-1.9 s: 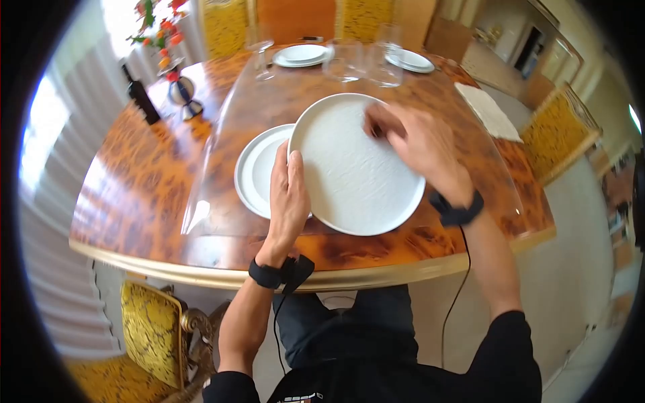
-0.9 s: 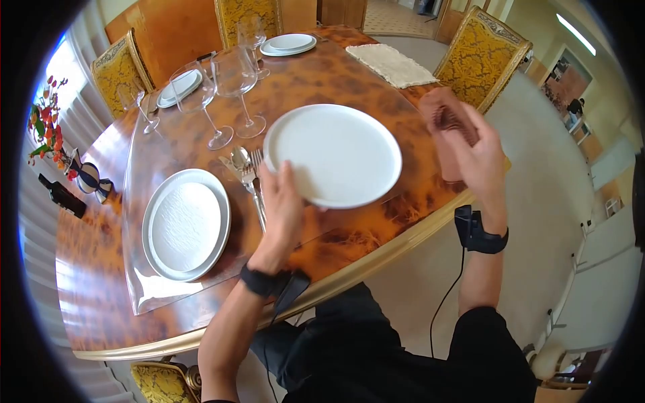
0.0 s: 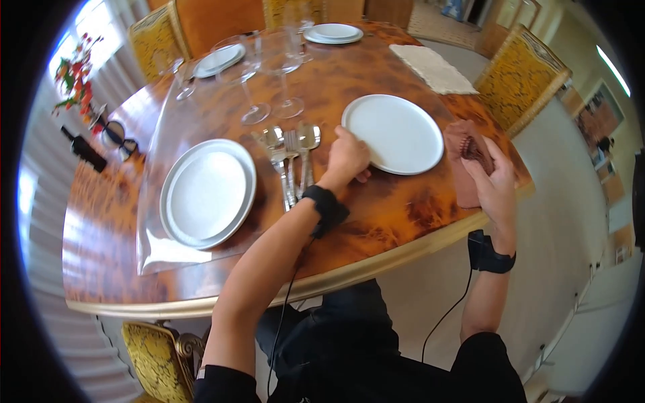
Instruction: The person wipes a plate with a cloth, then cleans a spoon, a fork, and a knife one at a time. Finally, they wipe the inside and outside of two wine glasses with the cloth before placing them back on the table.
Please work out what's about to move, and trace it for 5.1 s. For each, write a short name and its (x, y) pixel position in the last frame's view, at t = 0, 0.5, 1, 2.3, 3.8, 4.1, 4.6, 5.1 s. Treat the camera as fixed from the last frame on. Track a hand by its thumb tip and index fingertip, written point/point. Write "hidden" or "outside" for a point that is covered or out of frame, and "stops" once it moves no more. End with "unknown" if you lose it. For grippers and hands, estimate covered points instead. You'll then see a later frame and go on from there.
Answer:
brown cloth: (466, 158) (381, 143) (318, 161) (289, 157) (304, 108) (403, 131) (482, 139) (440, 141)
small white plate: (208, 194) (208, 194) (208, 194) (214, 192) (304, 134) (308, 112) (393, 129) (388, 128)
left hand: (362, 142)/(346, 139) (310, 190)/(306, 172) (288, 226)/(278, 210) (185, 191)/(176, 182) (253, 113)/(276, 110) (259, 111)/(266, 100) (368, 124)/(355, 109) (337, 134)/(326, 105)
right hand: (467, 159)/(467, 137) (381, 137)/(379, 119) (315, 146)/(312, 140) (286, 144)/(288, 137) (312, 119)/(310, 101) (409, 145)/(402, 125) (482, 134)/(483, 120) (440, 134)/(440, 121)

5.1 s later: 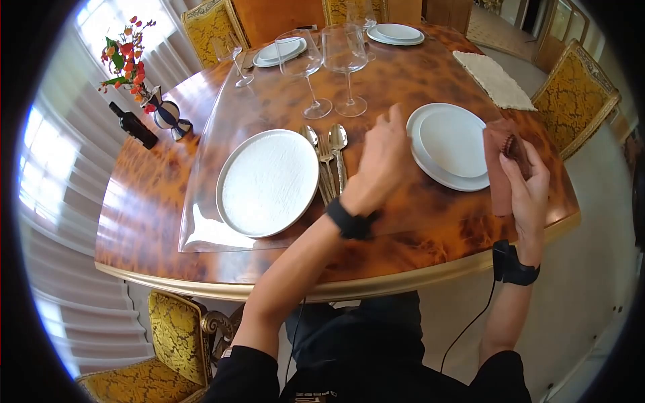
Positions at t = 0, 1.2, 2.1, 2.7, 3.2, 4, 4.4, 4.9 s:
brown cloth: (503, 161) (364, 171) (358, 107) (343, 117) (339, 115) (407, 77) (438, 98) (445, 111)
silver fork: hidden (339, 168) (347, 144) (341, 142) (334, 141) (336, 133) (378, 149) (392, 152)
left hand: (402, 140)/(393, 110) (325, 146)/(314, 120) (351, 149)/(358, 162) (339, 139)/(360, 139) (341, 141)/(352, 141) (336, 144)/(352, 138) (380, 151)/(384, 157) (396, 155)/(389, 159)
right hand: (504, 155)/(504, 141) (360, 161)/(366, 156) (363, 119)/(366, 91) (360, 126)/(351, 102) (337, 127)/(338, 103) (401, 71)/(411, 52) (435, 95)/(449, 79) (440, 95)/(454, 81)

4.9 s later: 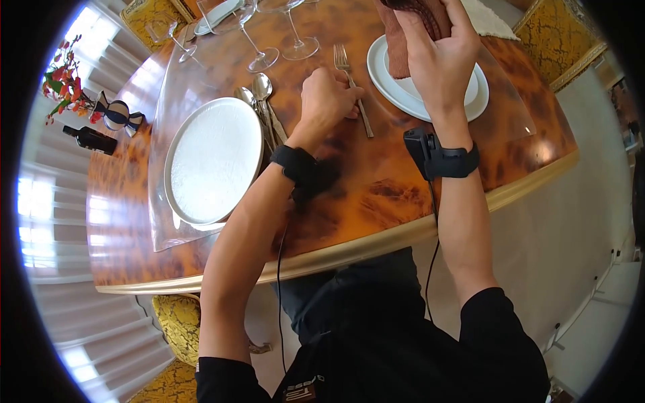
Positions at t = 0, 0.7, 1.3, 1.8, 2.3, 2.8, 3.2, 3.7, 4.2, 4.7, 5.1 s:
brown cloth: (409, 25) (395, 21) (383, 23) (376, 24) (366, 23) (308, 53) (347, 5) (295, 39) (281, 46) (294, 15) outside
silver spoon: (269, 106) (269, 106) (270, 99) (281, 94) (285, 65) (306, 76) (303, 71) (298, 70) (295, 78) (306, 79) (310, 73)
left hand: (358, 92)/(350, 99) (277, 125)/(260, 123) (281, 115)/(267, 116) (292, 103)/(272, 110) (285, 77)/(284, 93) (292, 93)/(291, 97) (286, 93)/(292, 99) (274, 79)/(301, 96) (278, 87)/(300, 93) (295, 90)/(306, 95) (296, 93)/(307, 100)
right hand: (398, 5)/outside (391, 13)/outside (378, 18)/outside (368, 23)/(379, 0) (364, 30)/(373, 5) (320, 67)/(310, 35) (354, 13)/outside (314, 47)/(278, 22) (297, 59)/(281, 23) (299, 32)/(294, 3) (312, 1)/outside

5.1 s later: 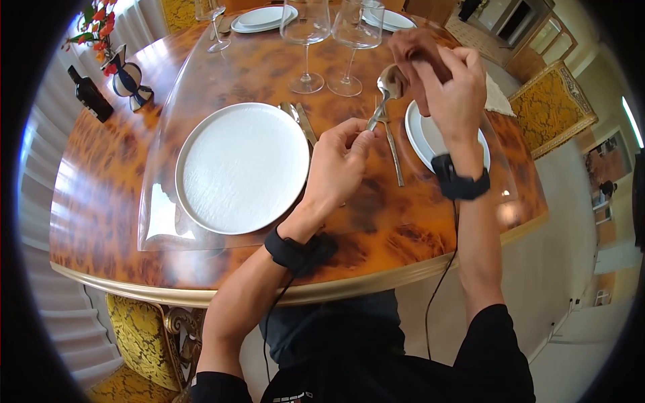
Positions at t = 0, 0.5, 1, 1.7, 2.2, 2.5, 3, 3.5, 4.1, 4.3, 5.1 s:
brown cloth: (418, 62) (429, 73) (390, 120) (396, 145) (398, 135) (396, 129) (389, 137) (386, 137) (377, 134) (372, 133) (413, 139)
silver spoon: (375, 117) (369, 115) (373, 107) (407, 112) (427, 116) (476, 106) (431, 104) (532, 131) (499, 145) (492, 143) (492, 143)
left hand: (371, 133)/(375, 142) (365, 125)/(378, 143) (362, 116)/(372, 140) (385, 133)/(386, 146) (415, 168)/(401, 131) (408, 158)/(392, 125) (379, 125)/(389, 133) (389, 126)/(399, 144) (359, 116)/(387, 132) (355, 116)/(383, 132) (383, 127)/(404, 130)
right hand: (415, 62)/(431, 50) (429, 67)/(440, 66) (396, 94)/(387, 93) (395, 113)/(380, 112) (412, 106)/(406, 107) (484, 95)/(471, 94) (408, 105)/(400, 113) (520, 86)/(508, 92) (483, 133)/(484, 142) (486, 144)/(490, 152) (417, 151)/(415, 127)

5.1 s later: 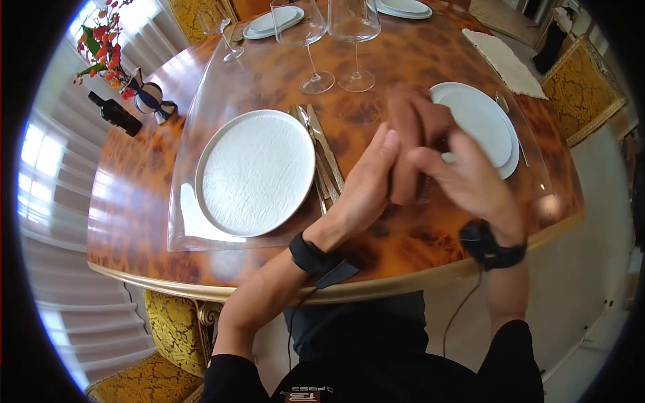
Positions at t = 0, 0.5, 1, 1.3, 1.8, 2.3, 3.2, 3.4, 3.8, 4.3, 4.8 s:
brown cloth: (413, 136) (414, 126) (413, 131) (417, 131) (423, 115) (371, 90) (421, 88) (458, 40) (399, 79) (355, 107) (355, 107)
silver table knife: (326, 151) (326, 151) (336, 125) (347, 130) (366, 123) (359, 95) (389, 134) (389, 129) (378, 132) (344, 95) (347, 83)
left hand: (378, 126)/(407, 126) (347, 156)/(342, 144) (345, 150)/(330, 132) (348, 146)/(338, 145) (359, 136)/(348, 134) (369, 122)/(379, 107) (392, 149)/(389, 173) (387, 146)/(392, 170) (378, 146)/(394, 160) (347, 119)/(368, 140) (351, 127)/(367, 136)
right hand: (413, 151)/(416, 122) (407, 107)/(407, 89) (407, 111)/(403, 92) (411, 113)/(406, 91) (427, 93)/(422, 76) (368, 104)/(376, 60) (417, 65)/(406, 63) (463, 19)/(442, 26) (392, 89)/(390, 56) (355, 101)/(353, 99) (343, 108)/(351, 106)

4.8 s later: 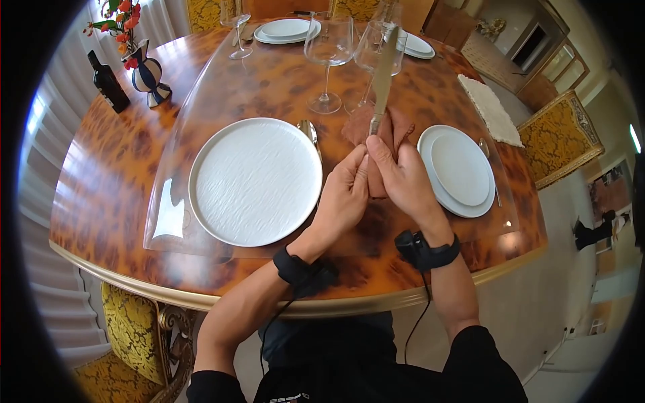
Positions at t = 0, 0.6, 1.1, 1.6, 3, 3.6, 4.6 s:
brown cloth: (378, 139) (399, 142) (390, 160) (386, 167) (375, 165) (402, 139) (387, 148)
large white plate: (256, 181) (256, 181) (256, 181) (256, 181) (256, 181) (256, 181) (279, 184)
silver table knife: (377, 116) (426, 116) (416, 129) (510, 137) (507, 177) stops
left hand: (370, 156)/(380, 166) (386, 163)/(382, 163) (366, 144)/(401, 146) (361, 142)/(389, 145) (349, 144)/(377, 147) (378, 146)/(408, 142) (227, 178)/(231, 166)
right hand: (371, 138)/(371, 136) (403, 134)/(400, 126) (404, 133)/(402, 123) (517, 129)/(501, 124) (499, 176)/(503, 185) (387, 166)/(412, 123) (400, 134)/(388, 129)

